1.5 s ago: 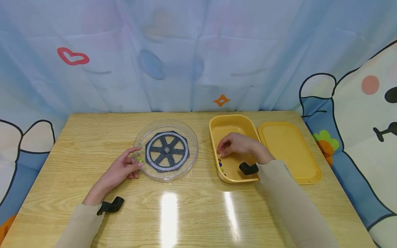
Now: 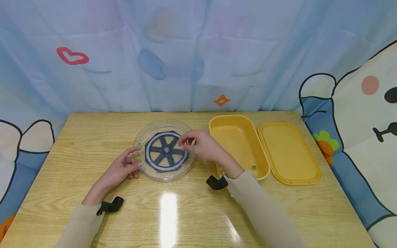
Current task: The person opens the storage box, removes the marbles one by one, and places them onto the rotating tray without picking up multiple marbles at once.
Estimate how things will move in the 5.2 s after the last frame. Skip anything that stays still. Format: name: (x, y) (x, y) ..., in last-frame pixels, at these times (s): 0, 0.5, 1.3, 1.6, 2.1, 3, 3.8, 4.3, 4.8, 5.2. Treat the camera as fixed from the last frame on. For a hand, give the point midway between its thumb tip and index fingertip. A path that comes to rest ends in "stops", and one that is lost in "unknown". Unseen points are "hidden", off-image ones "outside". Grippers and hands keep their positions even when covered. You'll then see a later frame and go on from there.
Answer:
clear marble with red and white swirl: (181, 145) (166, 156) hidden hidden hidden hidden hidden hidden hidden hidden
red-orange marble: (219, 161) (219, 161) (219, 161) (219, 161) (219, 161) (220, 161) (223, 148) (212, 144) (189, 149) (175, 153)
right hand: (191, 146) (178, 156) (196, 141) (215, 133) (231, 144) (229, 159) (233, 147) (223, 145) (201, 150) (188, 153)

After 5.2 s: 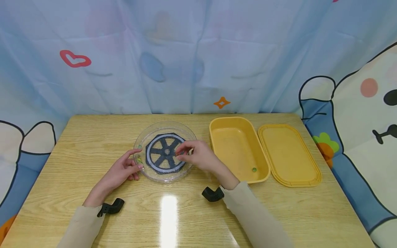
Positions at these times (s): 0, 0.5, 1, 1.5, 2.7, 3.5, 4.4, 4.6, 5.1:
red-orange marble: (176, 154) (144, 170) stops
dark blue marble: (220, 166) (220, 166) (220, 166) (220, 166) (220, 166) (221, 150) (193, 148) (184, 152) (150, 175)
right hand: (188, 155) (187, 156) (206, 143) (230, 142) (232, 166) (232, 150) (205, 148) (198, 152) (200, 151)

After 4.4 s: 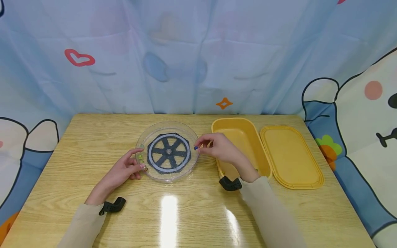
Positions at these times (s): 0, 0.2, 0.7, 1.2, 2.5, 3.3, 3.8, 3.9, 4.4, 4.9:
dark blue marble: (196, 147) (187, 152) (148, 173) stops
yellow-green marble: (224, 172) (224, 172) (224, 172) (224, 172) (224, 171) (222, 155) (214, 141) (210, 139) (184, 149) (150, 169)
right hand: (207, 149) (200, 152) (202, 151) (228, 142) (235, 173) (232, 155) (224, 142) (220, 141) (196, 149) (192, 151)

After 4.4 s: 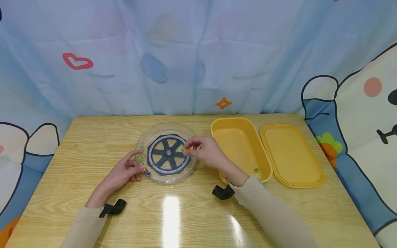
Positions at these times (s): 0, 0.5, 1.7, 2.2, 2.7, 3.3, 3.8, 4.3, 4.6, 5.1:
yellow-green marble: (184, 149) (150, 170) stops
blue swirl marble: (226, 178) hidden hidden (228, 177) (218, 160) (220, 159) (220, 154) (208, 142) (195, 147) (183, 151)
right hand: (196, 150) (191, 151) (238, 172) (237, 174) (230, 160) (230, 160) (231, 154) (219, 144) (208, 148) (196, 153)

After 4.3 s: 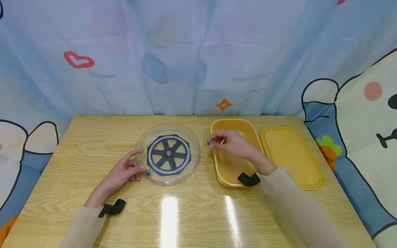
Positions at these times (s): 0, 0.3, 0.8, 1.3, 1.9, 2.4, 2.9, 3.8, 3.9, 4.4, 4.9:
blue swirl marble: (209, 143) (196, 148) (184, 153) (152, 176) stops
green marble: (255, 174) (255, 174) (255, 174) (255, 174) (255, 174) (255, 174) (255, 174) (255, 174) (255, 174) (218, 152) (219, 159)
right hand: (220, 145) (208, 149) (196, 154) (208, 148) (244, 165) (245, 176) (237, 159) (243, 138) (239, 139) (227, 150) (228, 157)

